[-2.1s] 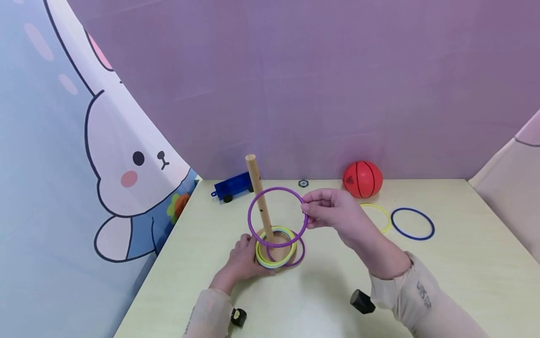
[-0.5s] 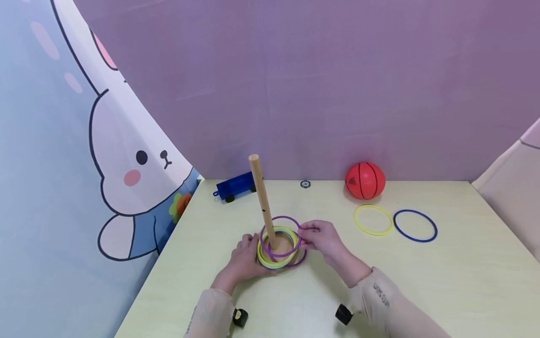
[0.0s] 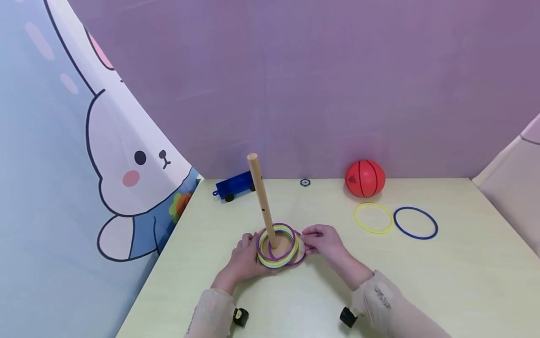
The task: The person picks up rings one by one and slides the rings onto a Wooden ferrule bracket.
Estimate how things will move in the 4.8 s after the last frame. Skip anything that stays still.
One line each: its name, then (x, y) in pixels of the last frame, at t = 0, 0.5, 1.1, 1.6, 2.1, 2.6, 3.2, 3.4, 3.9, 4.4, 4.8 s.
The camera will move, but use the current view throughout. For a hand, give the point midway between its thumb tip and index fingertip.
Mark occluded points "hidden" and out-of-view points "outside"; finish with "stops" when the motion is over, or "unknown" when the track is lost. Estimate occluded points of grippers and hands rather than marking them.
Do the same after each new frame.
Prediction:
blue plastic ring: (416, 223) (416, 223) (416, 223) (416, 223) (415, 223) (409, 242) (383, 254) (374, 254) (352, 260) (336, 253) (324, 245)
right hand: (301, 236) (340, 237) (404, 233) (427, 231) (435, 234) (430, 246) (401, 252) (392, 252) (369, 253) (351, 243) (340, 235)

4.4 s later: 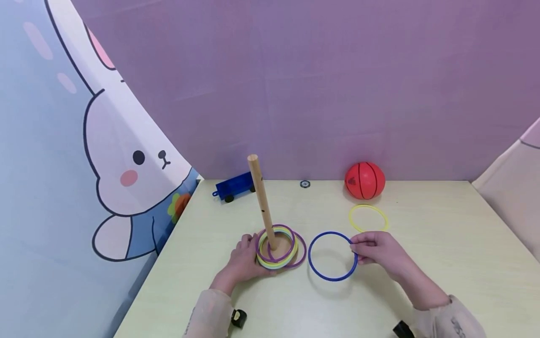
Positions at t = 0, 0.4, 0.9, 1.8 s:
blue plastic ring: (332, 256) (319, 248) (301, 234) hidden
right hand: (349, 246) (337, 237) (322, 223) unknown

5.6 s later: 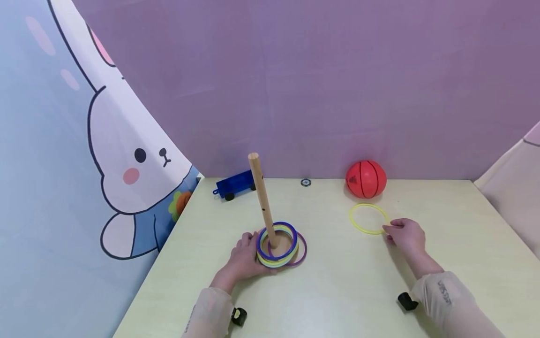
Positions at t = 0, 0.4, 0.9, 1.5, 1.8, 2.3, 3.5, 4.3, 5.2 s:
yellow plastic ring: (370, 219) (370, 219) (369, 219) (366, 236) (365, 240) (354, 250) (316, 230) (291, 207) (270, 169)
right hand: (387, 227) (387, 230) (385, 232) (384, 236) (383, 239) (370, 243) (337, 221) (314, 198) (296, 163)

